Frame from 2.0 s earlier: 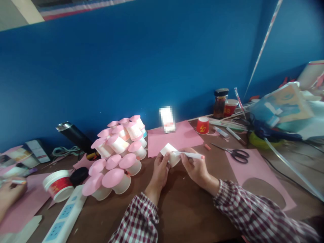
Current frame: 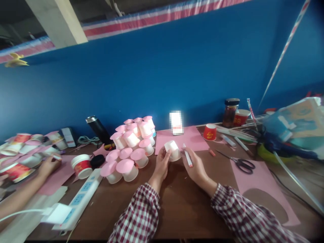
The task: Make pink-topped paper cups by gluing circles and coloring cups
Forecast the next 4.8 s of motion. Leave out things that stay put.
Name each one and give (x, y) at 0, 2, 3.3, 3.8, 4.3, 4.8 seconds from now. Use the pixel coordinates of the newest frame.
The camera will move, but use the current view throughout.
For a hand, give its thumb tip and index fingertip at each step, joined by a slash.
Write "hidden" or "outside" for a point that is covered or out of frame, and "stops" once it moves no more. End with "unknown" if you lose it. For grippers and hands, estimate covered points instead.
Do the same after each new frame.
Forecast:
white paper cup: (173, 151) (178, 152) (167, 156) (173, 158) stops
white marker with pink end: (188, 157) (193, 159) (184, 165) (185, 168) stops
left hand: (171, 150)/(170, 145) (171, 164)/(171, 160) (169, 162)/(165, 159) (174, 166)/(171, 161) stops
right hand: (183, 155)/(182, 149) (184, 157)/(181, 155) (177, 168)/(176, 162) (178, 168)/(175, 164) (175, 174)/(173, 161) (175, 174)/(172, 161)

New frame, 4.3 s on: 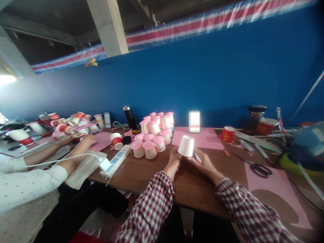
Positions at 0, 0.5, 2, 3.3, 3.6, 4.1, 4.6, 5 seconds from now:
white paper cup: (186, 146) (187, 147) (182, 140) (190, 142) (189, 142) stops
white marker with pink end: (197, 157) (197, 156) (199, 153) (200, 152) stops
left hand: (188, 152)/(186, 148) (189, 152)/(186, 149) (180, 145)/(180, 147) (189, 151)/(183, 143) (191, 151)/(184, 144) (190, 150)/(187, 145) (192, 152)/(188, 148) (193, 152)/(189, 149)
right hand: (189, 158)/(188, 149) (189, 158)/(187, 149) (191, 152)/(193, 145) (192, 152)/(195, 145) (193, 151)/(195, 145) (195, 150)/(195, 146) stops

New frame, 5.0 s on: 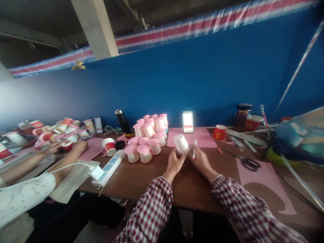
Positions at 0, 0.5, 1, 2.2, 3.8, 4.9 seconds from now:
white paper cup: (181, 144) (182, 144) (186, 152) (182, 156) stops
white marker with pink end: (194, 151) (195, 152) (202, 148) (214, 170) (255, 165) hidden
pink paper scrap with curved cutout: (261, 179) (261, 179) (261, 179) (261, 179) (261, 179) (228, 180)
left hand: (187, 152)/(184, 150) (187, 152)/(183, 149) (186, 161)/(179, 151) (184, 195)/(185, 182) (206, 203)/(207, 189) outside/(237, 203)
right hand: (190, 152)/(189, 146) (190, 152)/(189, 147) (199, 149)/(197, 142) (217, 187)/(207, 171) (251, 164)/(249, 158) unknown

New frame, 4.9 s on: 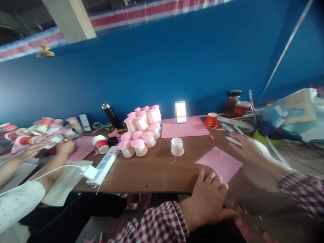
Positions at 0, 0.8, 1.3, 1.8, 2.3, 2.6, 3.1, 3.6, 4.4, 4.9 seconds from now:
white paper cup: (177, 146) (177, 146) (180, 127) (176, 128) stops
white marker with pink end: hidden hidden hidden hidden (220, 164) (210, 168) (217, 161) (224, 123) (214, 114) (201, 141)
pink paper scrap with curved cutout: (220, 163) (213, 165) (211, 164) (212, 163) (200, 158) (196, 160) (197, 159) (191, 152) (194, 156) (191, 157)
small red paper cup: (212, 120) (212, 120) (212, 120) (212, 120) (212, 120) (212, 120) (212, 120) (212, 120) (210, 119) (191, 144)
left hand: (246, 218)/(228, 183) (231, 219)/(220, 182) (232, 221)/(220, 182) (231, 219)/(220, 180) (215, 198)/(204, 175) (199, 191)/(193, 172) (201, 187)/(197, 169) (193, 171)/(189, 160) (193, 168)/(191, 158) (193, 166)/(189, 157)

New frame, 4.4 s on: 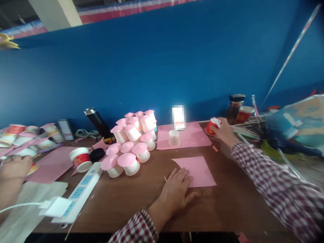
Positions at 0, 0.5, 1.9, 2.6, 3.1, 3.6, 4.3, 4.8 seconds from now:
white marker with pink end: (217, 122) (206, 158) (206, 160) (208, 145) (211, 132) (179, 148) (177, 151) (176, 151)
pink paper scrap with curved cutout: (196, 171) (192, 173) (187, 175) stops
small red paper cup: (213, 128) (194, 161) (194, 161) (195, 162) (192, 161) stops
left hand: (198, 195)/(194, 179) (197, 193)/(191, 177) (201, 164)/(191, 149) (199, 166)/(196, 158) (195, 169)/(199, 158) (199, 175)/(200, 160) stops
right hand: (212, 126)/(218, 118) (198, 164)/(197, 150) (197, 166)/(197, 146) (211, 149)/(210, 146) (206, 133)/(204, 131) (177, 149)/(180, 151) (178, 154)/(184, 155) (176, 154)/(184, 156)

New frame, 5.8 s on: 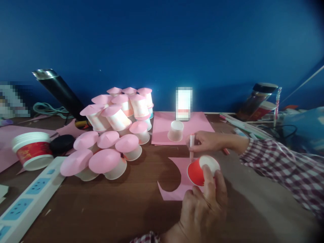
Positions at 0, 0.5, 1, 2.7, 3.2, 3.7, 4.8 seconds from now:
white marker with pink end: (192, 147) (209, 144) (228, 156) (182, 199) (181, 190) (180, 189) (228, 210)
small red paper cup: (202, 171) (202, 170) (208, 170) (215, 184) (214, 182) (216, 185) (214, 179)
left hand: (209, 190)/(216, 171) (210, 193)/(216, 173) (204, 178)/(212, 168) (205, 183)/(210, 184) (204, 185)/(205, 182) (203, 196)/(208, 185) (203, 180)/(213, 175)
right hand: (192, 150)/(194, 154) (205, 152)/(207, 154) (219, 160)/(220, 164) (183, 197)/(183, 186) (186, 190)/(183, 184) (187, 191)/(183, 185) (229, 211)/(215, 204)

